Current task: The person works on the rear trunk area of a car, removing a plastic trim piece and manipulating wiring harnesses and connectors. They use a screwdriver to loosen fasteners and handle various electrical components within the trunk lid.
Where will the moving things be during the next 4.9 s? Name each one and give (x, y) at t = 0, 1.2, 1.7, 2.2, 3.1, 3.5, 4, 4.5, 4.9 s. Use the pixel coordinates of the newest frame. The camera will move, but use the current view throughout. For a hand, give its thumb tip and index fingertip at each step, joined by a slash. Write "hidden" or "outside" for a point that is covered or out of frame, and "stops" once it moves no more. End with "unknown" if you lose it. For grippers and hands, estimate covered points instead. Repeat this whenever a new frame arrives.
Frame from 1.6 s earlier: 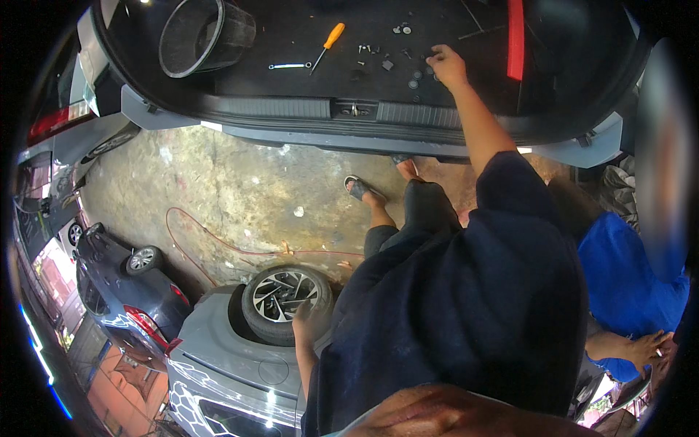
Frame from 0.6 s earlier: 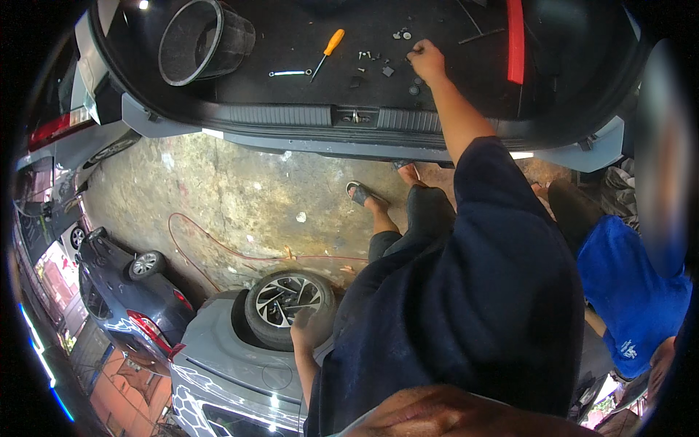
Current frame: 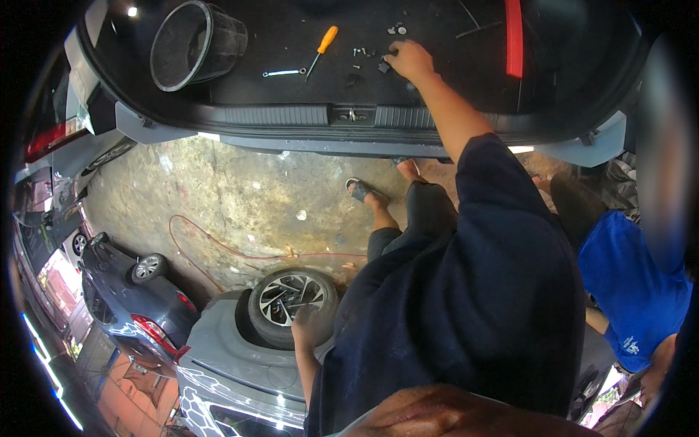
small dark fastener: (392, 51) hidden (416, 34) hidden hidden hidden hidden hidden (460, 79)
left hand: (314, 313)/(309, 306) (314, 316)/(308, 309) (315, 316)/(309, 309) (305, 308)/(299, 302) (312, 293)/(309, 292) (317, 262)/(310, 255) (305, 249)/(300, 241) (282, 182)/(273, 174) (276, 90)/(253, 102)
right hand: (389, 57)/(393, 50) (374, 47)/(379, 43) (419, 21)/(415, 18) (375, 54)/(371, 47) (444, 56)/(445, 57) (454, 126)/(452, 129) (477, 148)/(475, 148) (468, 137)/(466, 143) (462, 70)/(461, 81)

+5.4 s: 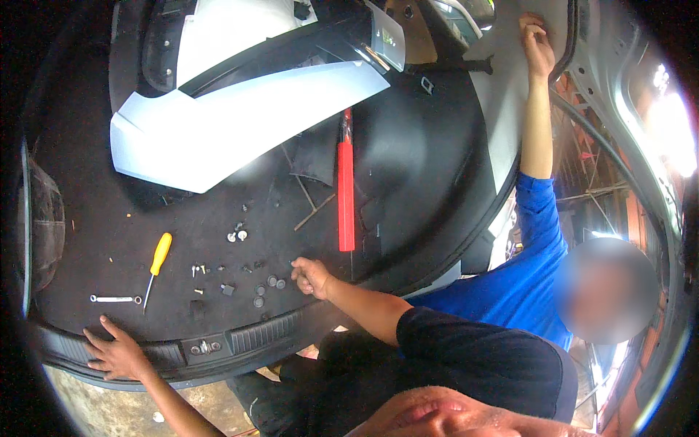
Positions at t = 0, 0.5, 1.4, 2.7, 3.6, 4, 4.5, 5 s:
right hand: (293, 262)/(295, 276) (292, 260)/(291, 274) (581, 19)/(586, 14) outside (265, 272)/(265, 270) (245, 295)/(242, 290) (255, 301)/(258, 295) (270, 314)/(269, 310)

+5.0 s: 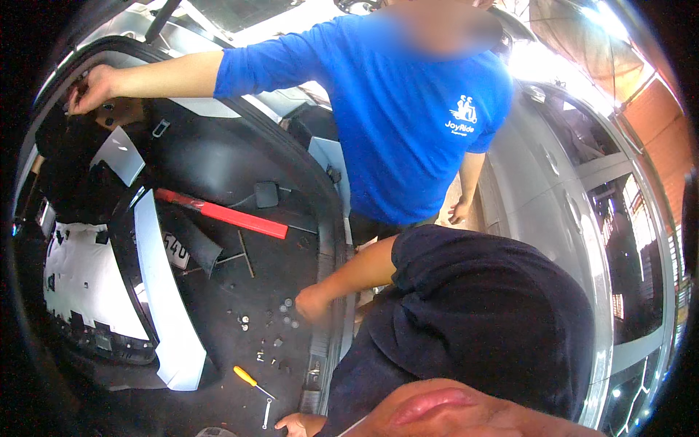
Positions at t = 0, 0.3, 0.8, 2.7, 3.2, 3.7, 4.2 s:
right hand: (314, 317)/(313, 314) (314, 313)/(315, 310) (318, 316)/(318, 312) (308, 293)/(302, 287) (307, 294)/(303, 290) (307, 290)/(300, 283) (306, 290)/(300, 284)

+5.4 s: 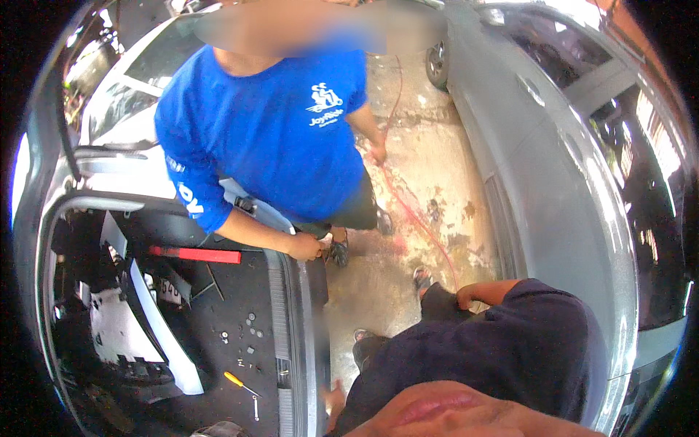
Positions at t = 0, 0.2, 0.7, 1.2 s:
left hand: (314, 377)/(301, 384) (352, 345)/(338, 346) (402, 271)/(392, 274) (397, 171)/(388, 175)
right hand: (465, 308)/(464, 305) (462, 316)/(460, 313) (491, 254)/(490, 255) (479, 199)/(478, 201)

